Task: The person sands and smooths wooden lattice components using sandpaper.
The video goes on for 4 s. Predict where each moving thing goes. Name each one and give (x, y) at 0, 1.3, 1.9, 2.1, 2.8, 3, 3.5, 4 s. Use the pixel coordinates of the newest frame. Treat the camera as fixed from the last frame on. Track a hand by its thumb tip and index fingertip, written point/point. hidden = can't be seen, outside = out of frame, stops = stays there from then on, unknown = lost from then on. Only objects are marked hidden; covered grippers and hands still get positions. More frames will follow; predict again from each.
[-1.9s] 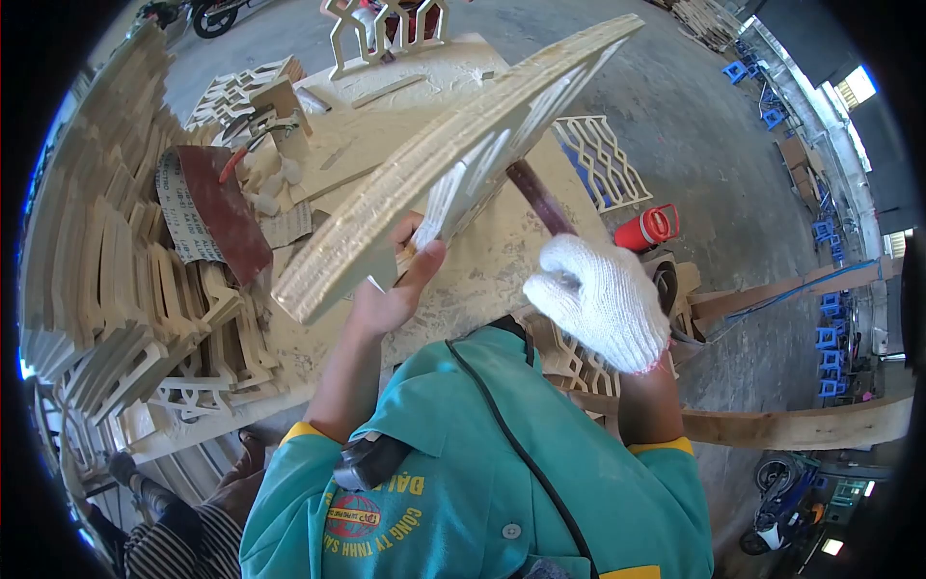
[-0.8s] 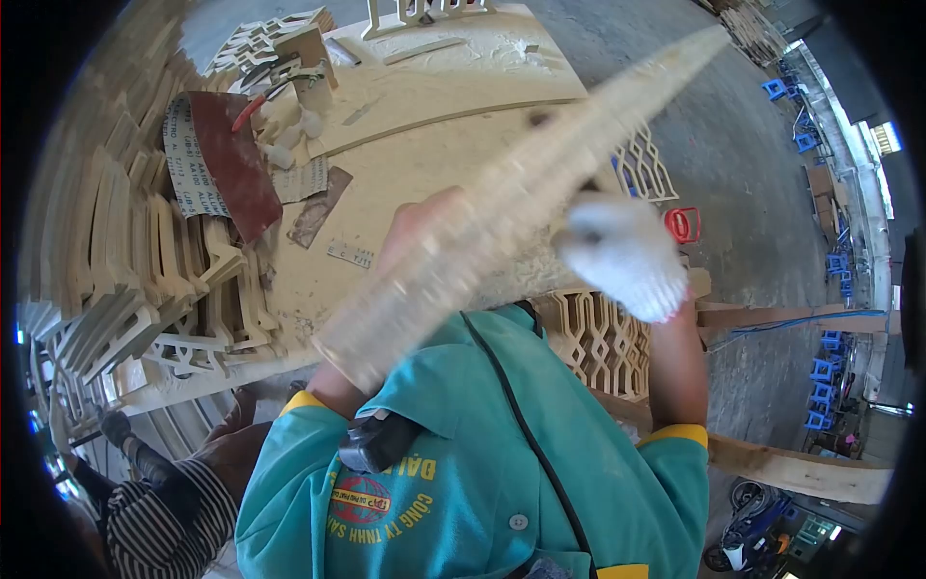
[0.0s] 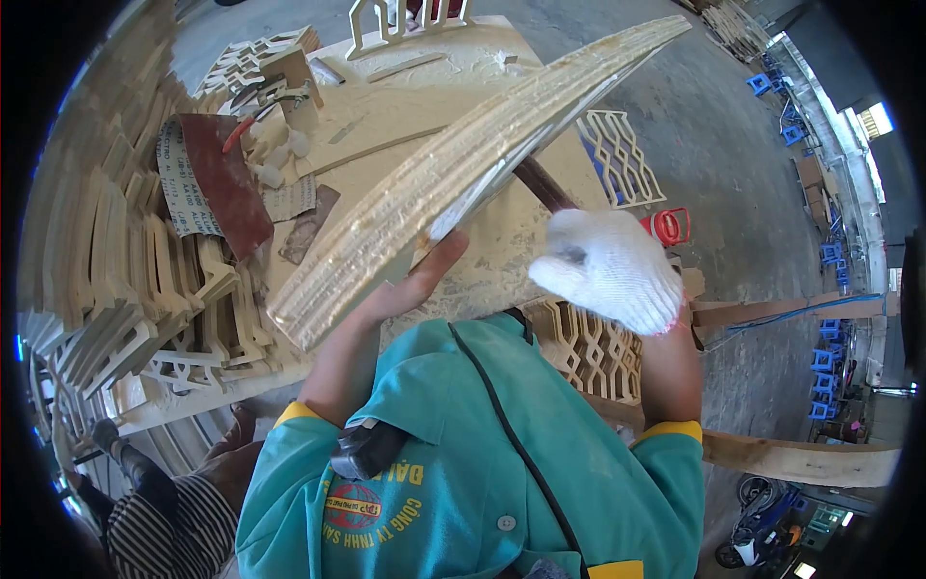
curved wooden lattice panel: (485, 171) (548, 108) (601, 174) (601, 191) (614, 206) stops
maroon sandpaper-wrapped stick: (544, 188) (671, 54) (603, 219) (566, 236) (590, 255) (593, 255) (569, 264) (566, 263)
left hand: (453, 234)/(444, 234) (517, 181)/(502, 181) (552, 240)/(541, 223) (556, 249)/(543, 234) (568, 260)/(553, 242) (568, 257)/(552, 241) stops
right hand: (557, 259)/(577, 248) (606, 100)/(617, 96) (567, 276)/(576, 282) (543, 300)/(557, 303) (543, 307)/(553, 289) (557, 317)/(565, 297) (547, 299)/(562, 284) (542, 298)/(556, 284)

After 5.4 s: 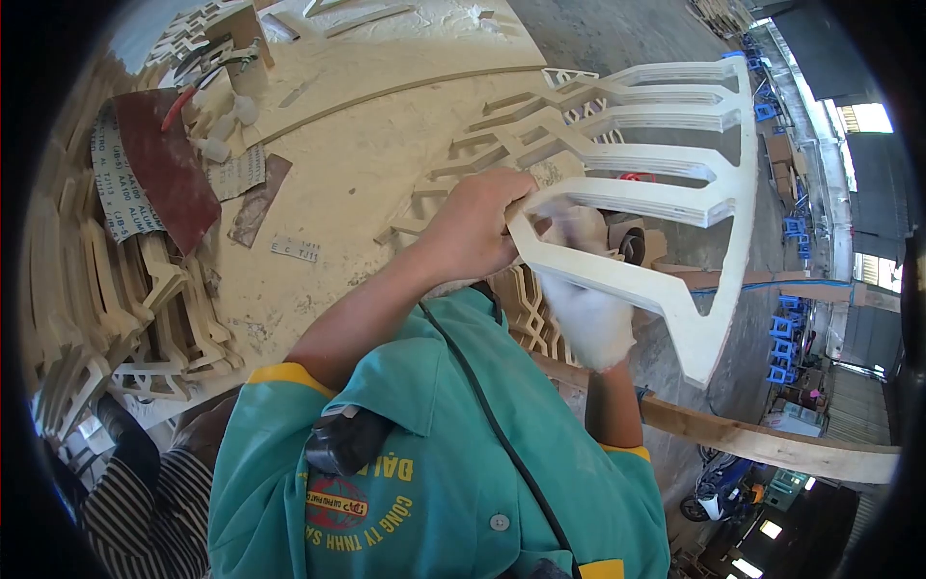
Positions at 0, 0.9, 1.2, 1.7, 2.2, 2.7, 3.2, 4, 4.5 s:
curved wooden lattice panel: (605, 166) (601, 169) (602, 175) (588, 155) (608, 130) (621, 121) (606, 133) (542, 78) (560, 85)
maroon sandpaper-wrapped stick: (564, 236) (587, 233) (581, 230) (564, 218) (519, 190) (541, 165) (536, 195) (557, 216) (552, 214)
left hand: (533, 236)/(528, 211) (545, 231)/(526, 214) (546, 235)/(529, 217) (534, 236)/(532, 214) (549, 218)/(532, 204) (542, 203)/(543, 181) (533, 214)/(531, 192) (498, 201)/(510, 177) (507, 214)/(527, 200)
right hand: (538, 266)/(558, 251) (548, 271)/(567, 240) (545, 304)/(567, 258) (529, 300)/(547, 251) (544, 246)/(544, 236) (545, 235)/(537, 203) (534, 234)/(536, 181) (562, 274)/(577, 248) (575, 259)/(592, 243)

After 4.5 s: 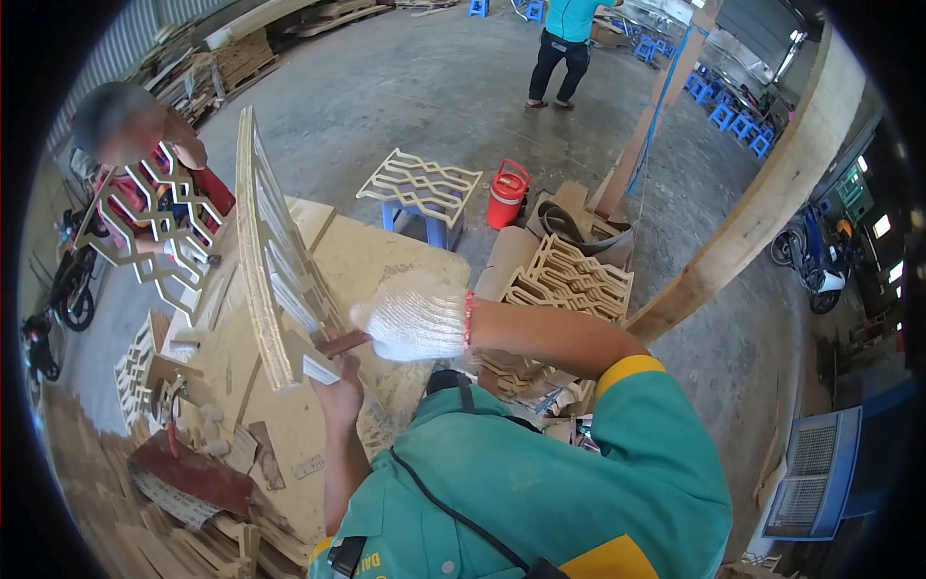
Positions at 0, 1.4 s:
maroon sandpaper-wrapped stick: (340, 345) (319, 327)
right hand: (384, 347)/(385, 326) (371, 326)/(371, 303)

